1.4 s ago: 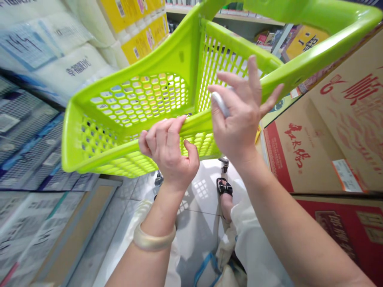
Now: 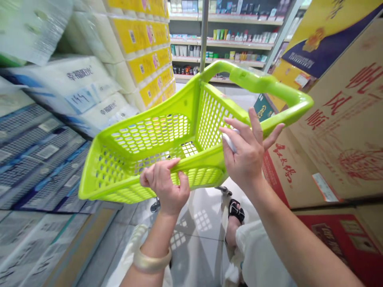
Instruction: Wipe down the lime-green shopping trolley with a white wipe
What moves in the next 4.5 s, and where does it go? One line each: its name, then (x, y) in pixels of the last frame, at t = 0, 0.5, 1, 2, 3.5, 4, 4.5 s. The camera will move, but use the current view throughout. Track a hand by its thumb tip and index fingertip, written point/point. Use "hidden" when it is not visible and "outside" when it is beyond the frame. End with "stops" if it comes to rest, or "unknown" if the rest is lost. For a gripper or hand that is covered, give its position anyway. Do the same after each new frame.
lime-green shopping trolley: (186, 137) (177, 158) (174, 196) hidden hidden hidden hidden
white wipe: (230, 143) (317, 137) outside hidden hidden hidden hidden
left hand: (180, 172)/(179, 163) (163, 203)/(163, 194) (103, 254)/(113, 234) unknown
right hand: (224, 140)/(213, 134) (313, 131)/(289, 131) unknown

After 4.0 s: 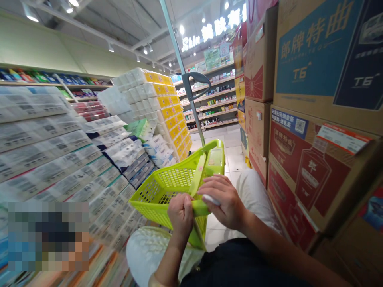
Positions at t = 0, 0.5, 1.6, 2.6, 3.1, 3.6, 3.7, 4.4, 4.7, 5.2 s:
white wipe: (211, 199) (215, 193) (218, 185) (225, 181) (226, 182) (213, 199) (210, 199) (200, 216) (206, 209) (202, 218)
right hand: (203, 199)/(196, 197) (206, 192)/(199, 190) (210, 185)/(204, 184) (220, 179)/(213, 171) (223, 180)/(217, 169) (207, 201)/(199, 194) (203, 203)/(194, 198) (196, 215)/(188, 212) (199, 208)/(193, 203) (198, 216)/(190, 211)

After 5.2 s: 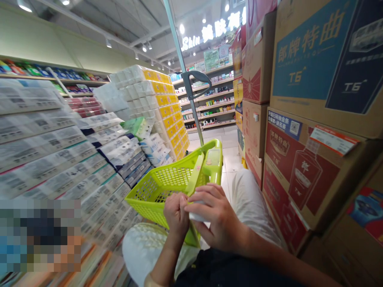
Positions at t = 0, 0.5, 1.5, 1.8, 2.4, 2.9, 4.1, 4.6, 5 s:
lime-green shopping trolley: (180, 183) (180, 183) (179, 183) (180, 184) (180, 184) (179, 184) (191, 179) (188, 179) (188, 176)
white wipe: (198, 216) (198, 216) (197, 214) (218, 190) (211, 201) (208, 200) (205, 209) (206, 190) (203, 192)
left hand: (183, 196)/(189, 207) (182, 197)/(189, 207) (182, 197)/(189, 207) (182, 196)/(190, 206) (182, 196)/(190, 205) (183, 196)/(190, 205) (183, 193)/(184, 207) (174, 186)/(179, 195) (197, 190)/(199, 186)
right hand: (194, 214)/(186, 209) (195, 212)/(185, 208) (196, 214)/(187, 207) (214, 189)/(208, 177) (208, 201)/(199, 193) (202, 203)/(193, 194) (197, 211)/(190, 203) (202, 187)/(195, 182) (200, 190)/(191, 185)

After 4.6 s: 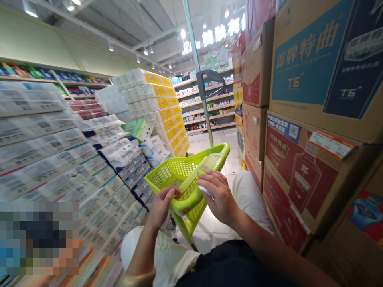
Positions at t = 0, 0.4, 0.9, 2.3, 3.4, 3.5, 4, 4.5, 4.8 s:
lime-green shopping trolley: (189, 182) (188, 178) (188, 177) (199, 178) (198, 182) stops
white wipe: (206, 192) (203, 194) (208, 190) (205, 190) (208, 178) (208, 177) (208, 179) (216, 182) (224, 181)
left hand: (174, 188)/(179, 197) (197, 192)/(199, 188) (201, 190)/(195, 187) (199, 211)/(196, 200) (199, 212)/(195, 204) (199, 212)/(194, 205) stops

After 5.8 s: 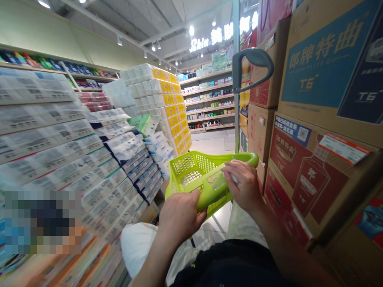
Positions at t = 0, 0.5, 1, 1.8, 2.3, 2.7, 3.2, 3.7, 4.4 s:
white wipe: (233, 178) (235, 174) (235, 170) hidden hidden hidden (226, 174) (230, 177) (222, 186)

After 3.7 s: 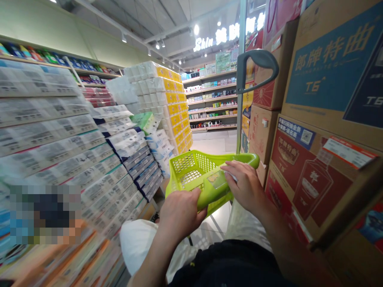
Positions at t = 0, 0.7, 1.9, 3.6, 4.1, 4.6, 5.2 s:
white wipe: (232, 177) (225, 185) (221, 178) hidden hidden (213, 174) (212, 188)
right hand: (224, 174)/(217, 171) (218, 180)/(211, 177) (212, 173)/(207, 174) unknown

